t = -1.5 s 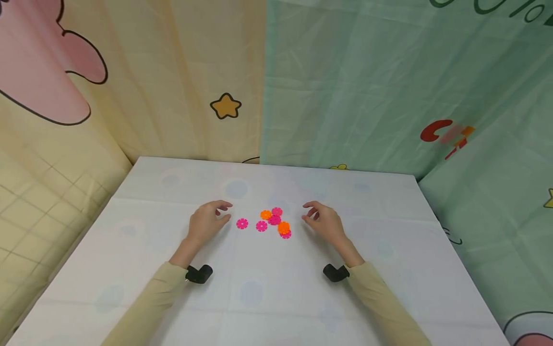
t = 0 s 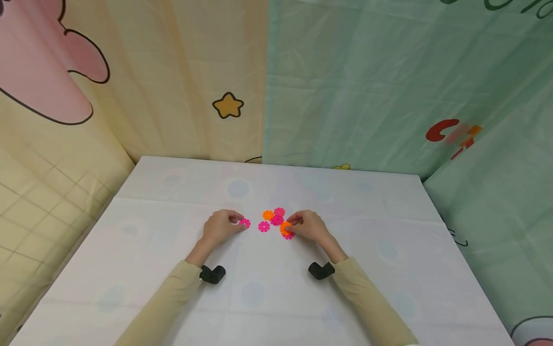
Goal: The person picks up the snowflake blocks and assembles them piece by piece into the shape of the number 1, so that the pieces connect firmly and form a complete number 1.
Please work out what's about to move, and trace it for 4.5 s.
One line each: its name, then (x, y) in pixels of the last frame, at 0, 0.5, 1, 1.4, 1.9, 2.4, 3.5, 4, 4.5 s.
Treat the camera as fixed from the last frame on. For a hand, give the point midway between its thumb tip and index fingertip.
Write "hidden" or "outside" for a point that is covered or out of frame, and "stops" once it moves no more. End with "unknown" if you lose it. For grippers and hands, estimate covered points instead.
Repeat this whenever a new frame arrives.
pink snowflake block: (245, 224) (246, 223) (247, 222) (254, 218) (263, 214) (269, 214) (273, 210) stops
orange snowflake block: (286, 227) (285, 226) (285, 224) (282, 214) (277, 210) (277, 209) (281, 206) stops
left hand: (241, 223) (242, 224) (244, 222) (251, 217) (260, 213) (266, 212) (268, 208) stops
right hand: (286, 227) (286, 227) (285, 222) (282, 214) (277, 209) (277, 209) (280, 207) (282, 208) (284, 210)

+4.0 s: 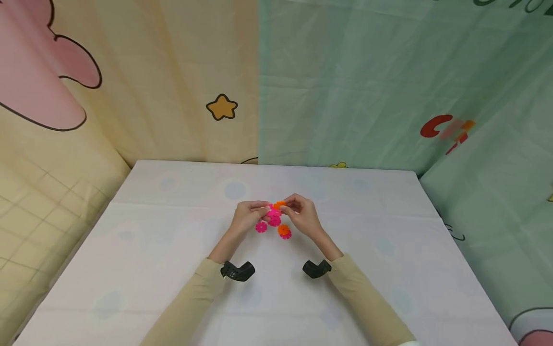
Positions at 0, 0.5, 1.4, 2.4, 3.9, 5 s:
pink snowflake block: (271, 210) (273, 211) (273, 207) hidden (255, 216) hidden
orange snowflake block: (279, 206) (280, 207) (280, 202) (269, 201) (259, 208) (265, 209)
pink snowflake block: (274, 220) (274, 220) (274, 220) (274, 220) (275, 219) (278, 202)
left hand: (267, 207) (268, 208) (271, 205) (268, 204) (256, 211) (262, 212)
right hand: (278, 208) (280, 210) (280, 204) (278, 201) (275, 219) (277, 200)

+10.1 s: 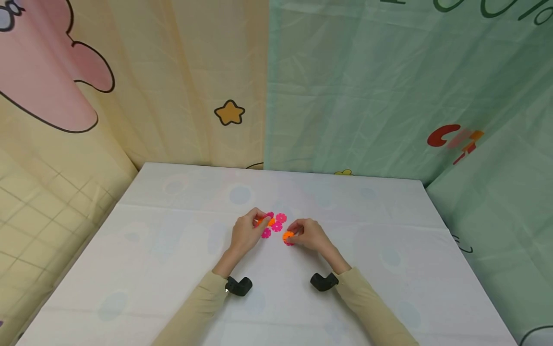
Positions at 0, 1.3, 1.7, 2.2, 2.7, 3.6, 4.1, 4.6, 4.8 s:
orange snowflake block: (288, 236) (288, 214) (286, 210) (283, 210) (283, 209) (280, 207) (279, 207) stops
right hand: (285, 238) (287, 211) (285, 207) (282, 208) stops

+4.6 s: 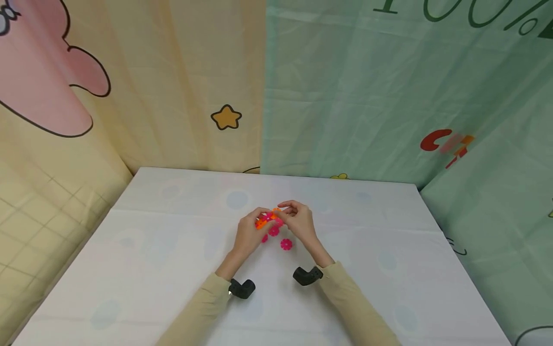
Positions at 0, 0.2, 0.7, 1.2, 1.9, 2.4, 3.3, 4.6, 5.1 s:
pink snowflake block: (268, 216) (265, 216) (262, 219) (259, 222) (258, 223) (260, 222) (263, 225) stops
pink snowflake block: (286, 244) (286, 244) (286, 244) (286, 244) (286, 245) (287, 246) (286, 222) (283, 214) (283, 215)
right hand: (274, 210) (276, 210) (281, 227) (283, 239) (284, 245) (284, 247) (283, 220) (279, 211) (281, 210)

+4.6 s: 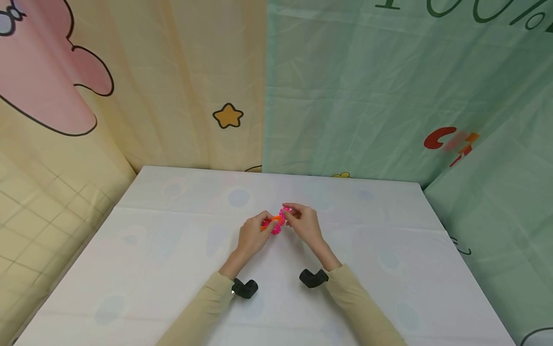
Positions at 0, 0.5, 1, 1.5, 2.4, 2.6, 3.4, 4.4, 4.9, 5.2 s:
pink snowflake block: (267, 224) (268, 223) (269, 222) (268, 221) (266, 221) (263, 222) (253, 221) (253, 218) hidden hidden
orange snowflake block: (278, 219) (278, 219) (276, 218) (276, 216) (273, 217) (270, 218) (262, 214) stops
pink snowflake block: (284, 212) (284, 213) (283, 215) (282, 214) (280, 213) (279, 213) (269, 210) stops
left hand: (274, 224) (274, 223) (275, 223) (275, 221) (273, 218) (274, 218) (266, 214) stops
right hand: (281, 209) (282, 209) (282, 211) (281, 211) (279, 209) (278, 209) (279, 213) (278, 221) (282, 218) (284, 212)

